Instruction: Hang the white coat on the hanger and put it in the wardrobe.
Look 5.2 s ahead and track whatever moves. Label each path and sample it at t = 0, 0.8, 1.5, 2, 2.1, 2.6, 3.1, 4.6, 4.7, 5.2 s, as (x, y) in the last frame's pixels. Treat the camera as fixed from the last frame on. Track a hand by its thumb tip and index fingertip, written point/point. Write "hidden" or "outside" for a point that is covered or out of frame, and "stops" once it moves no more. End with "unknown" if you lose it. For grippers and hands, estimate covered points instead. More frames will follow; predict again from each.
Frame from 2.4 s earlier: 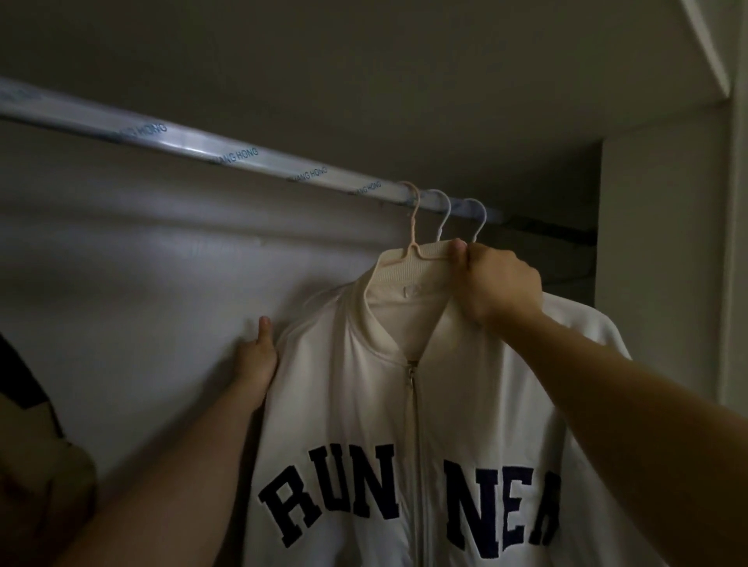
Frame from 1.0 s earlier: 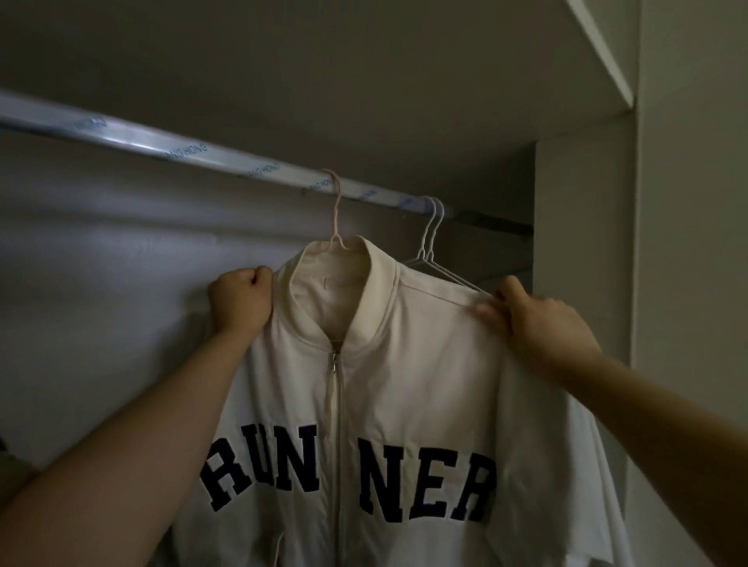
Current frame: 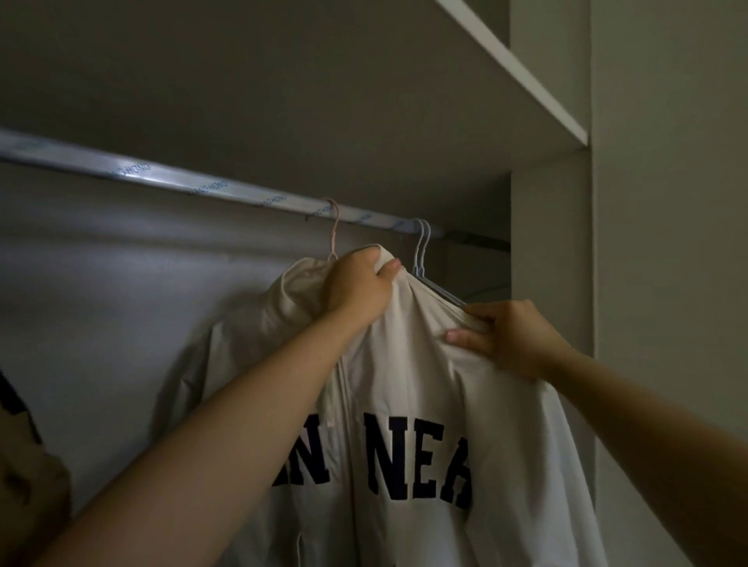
white RUNNER jacket: (374, 421) (383, 423) (353, 430) (351, 425) (350, 419) (326, 405) (321, 402) (343, 510) (319, 556) outside
pink wire hanger: (333, 255) (333, 253) (327, 255) (330, 255) (336, 263) (334, 258) (336, 258) (283, 238) (261, 233) (97, 210)
left hand: (394, 257)/(375, 279) (386, 271)/(381, 283) (376, 277)/(377, 263) (365, 268)/(375, 267) (320, 251)/(328, 260) (193, 300)/(202, 319) (210, 284)/(212, 309) (274, 231)/(277, 258) (255, 228)/(260, 257) (98, 209)/(112, 247)
right hand: (447, 336)/(454, 317) (482, 308)/(488, 317) (504, 350)/(494, 362) (409, 296)/(408, 311) (404, 297)/(401, 309) (375, 280)/(382, 297) (376, 284)/(385, 300) (362, 307)/(377, 331) (339, 309)/(354, 333) (192, 337)/(203, 340)

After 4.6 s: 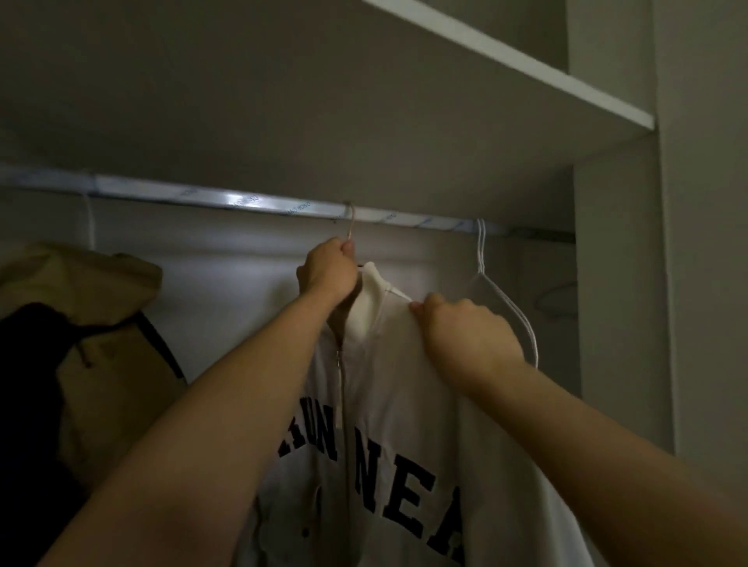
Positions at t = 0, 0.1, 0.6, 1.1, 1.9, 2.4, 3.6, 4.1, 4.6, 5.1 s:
white RUNNER jacket: (386, 433) (366, 454) (266, 484) (338, 523) (338, 523) (338, 523) (338, 523) (338, 523) (338, 523) hidden
pink wire hanger: (351, 243) (334, 241) (225, 231) (214, 244) (214, 244) (214, 244) hidden hidden hidden hidden
white wire hanger: (482, 278) (482, 278) (482, 278) (482, 278) (473, 300) (451, 258) (394, 109) (401, 109) hidden hidden
left hand: (345, 238)/(348, 261) (329, 237)/(334, 260) (224, 230)/(233, 257) (293, 233)/(286, 231) (458, 304)/(450, 310) (424, 281)/(444, 291) (422, 156)/(448, 156) (465, 192)/(479, 190) unknown
right hand: (412, 297)/(427, 317) (392, 297)/(407, 319) (286, 317)/(293, 321) (355, 271)/(370, 304) (515, 304)/(520, 316) (500, 263)/(502, 277) outside unknown

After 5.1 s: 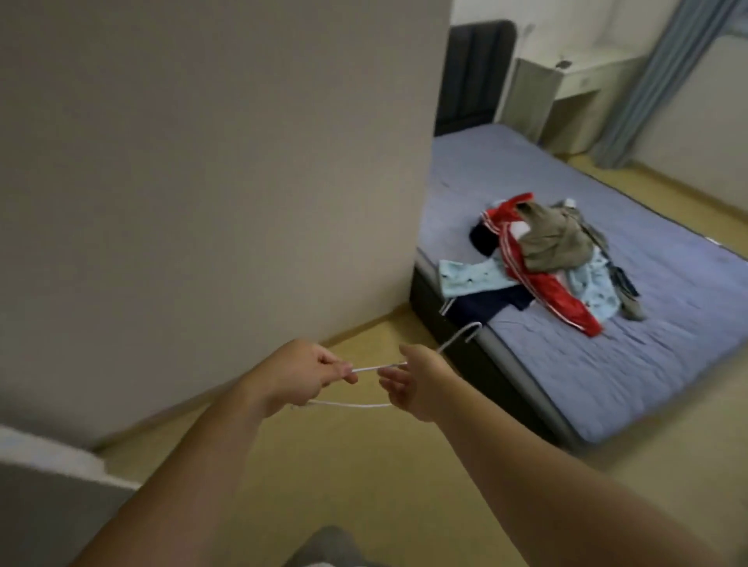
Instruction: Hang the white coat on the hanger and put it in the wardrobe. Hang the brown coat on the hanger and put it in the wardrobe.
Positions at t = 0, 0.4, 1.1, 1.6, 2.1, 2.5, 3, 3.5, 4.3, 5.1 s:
white wire hanger: (380, 380) (481, 298) (589, 258) (579, 251) (566, 248) (570, 238) (546, 229) (585, 189) (691, 165) (719, 170)
brown coat: (559, 240) (559, 240) (559, 240) (559, 240) (557, 230) (566, 203) (557, 198) (542, 207) (590, 207) (609, 200)
left hand: (346, 365)/(348, 385) (447, 268)/(447, 273) (540, 219)/(537, 223) (546, 233)/(542, 232) (541, 235)/(538, 233) (559, 194)/(567, 187) (567, 138)/(582, 133) (550, 150)/(542, 158) (587, 129)/(591, 133) (607, 82)/(607, 78)
right hand: (394, 351)/(385, 367) (523, 275)/(506, 281) (609, 240)/(597, 242) (581, 238)/(573, 247) (569, 236)/(562, 245) (578, 220)/(570, 227) (580, 185)/(564, 195) (605, 157)/(614, 146) (707, 117)/(716, 107) (729, 106)/(735, 110)

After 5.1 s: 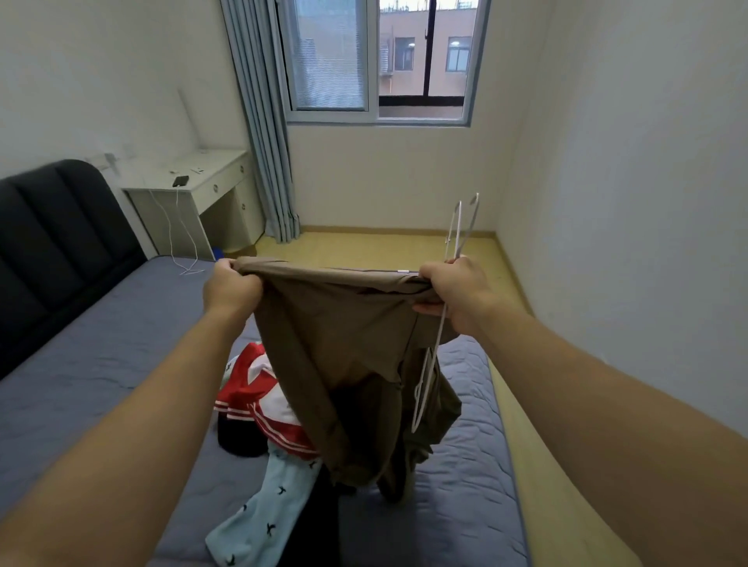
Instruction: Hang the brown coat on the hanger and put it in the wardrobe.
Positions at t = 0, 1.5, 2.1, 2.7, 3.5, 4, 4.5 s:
white wire hanger: (442, 316) (440, 288) (409, 266) (434, 282) (469, 309) (428, 246) (443, 239)
brown coat: (356, 368) (358, 308) (354, 369) (382, 384) (390, 416) (382, 369) (374, 367)
left hand: (252, 273)/(247, 265) (356, 166)/(349, 159) (315, 279)/(331, 305) (366, 328)/(374, 330) (331, 296)/(338, 295) (413, 363)/(394, 337) (347, 257)/(357, 258)
right hand: (417, 272)/(424, 274) (383, 266)/(422, 252) (391, 233)/(397, 231) (408, 250)/(416, 249) (451, 293)/(450, 291) (398, 203)/(414, 210) (418, 237)/(426, 224)

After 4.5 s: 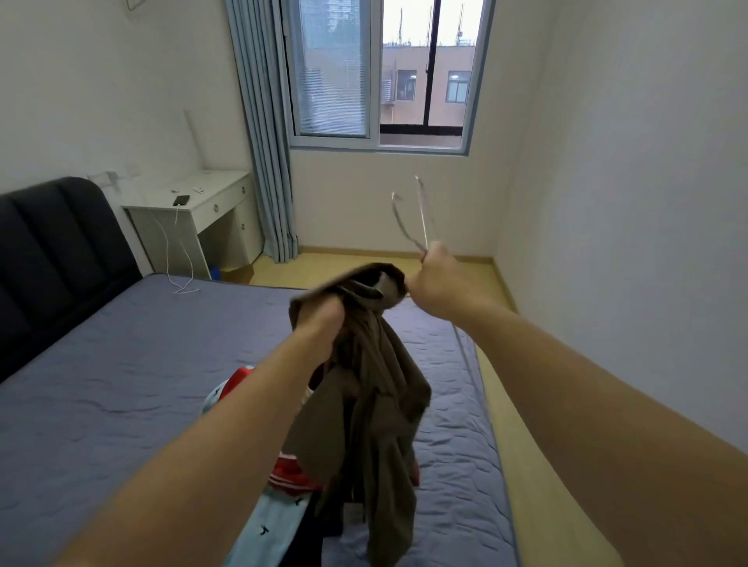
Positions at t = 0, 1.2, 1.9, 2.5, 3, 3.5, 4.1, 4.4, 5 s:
white wire hanger: (438, 275) (423, 308) (415, 358) (358, 368) (371, 349) (377, 340) (327, 315) (286, 317) (331, 330)
brown coat: (365, 403) (401, 428) (312, 439) (328, 438) (341, 428) (353, 405) (327, 391) (319, 389) (344, 358)
left hand: (339, 290)/(350, 292) (382, 328)/(386, 328) (283, 299)/(289, 306) (351, 330)/(380, 313) (367, 326)/(377, 307) (405, 303)/(364, 307) (341, 236)/(328, 245) (286, 237)/(274, 255) (354, 287)/(341, 194)
right hand: (412, 272)/(421, 259) (370, 323)/(400, 291) (412, 322)/(439, 350) (358, 320)/(357, 319) (384, 310)/(383, 310) (391, 339)/(388, 322) (387, 404)/(378, 391) (429, 314)/(425, 298) (368, 149)/(356, 109)

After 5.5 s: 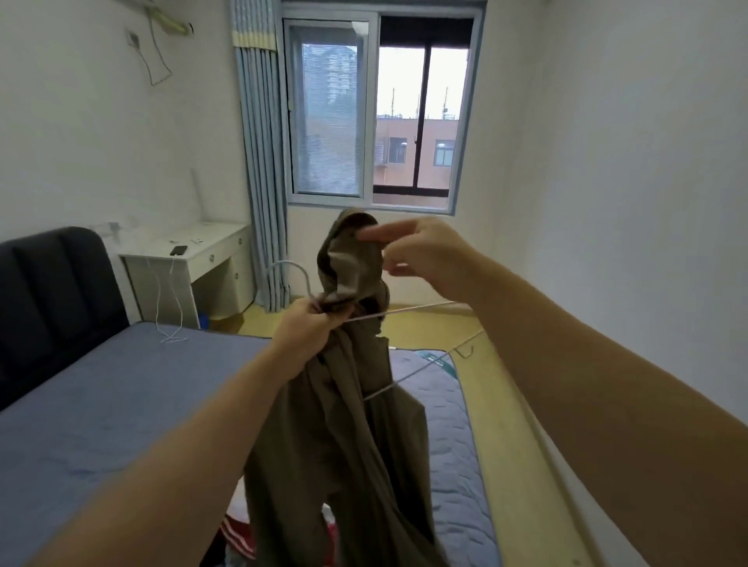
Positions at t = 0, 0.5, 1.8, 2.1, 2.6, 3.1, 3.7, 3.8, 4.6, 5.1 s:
white wire hanger: (345, 357) (346, 382) (433, 402) (510, 398) (714, 556) hidden hidden hidden hidden hidden
brown coat: (339, 421) (310, 436) (471, 476) (542, 483) outside hidden hidden hidden hidden hidden
left hand: (352, 309)/(352, 310) (371, 318)/(376, 312) (452, 344)/(450, 332) (537, 337)/(537, 334) outside unknown
right hand: (389, 261)/(362, 239) (417, 404)/(403, 390) (586, 324)/(586, 341) (609, 361)/(585, 369) outside unknown

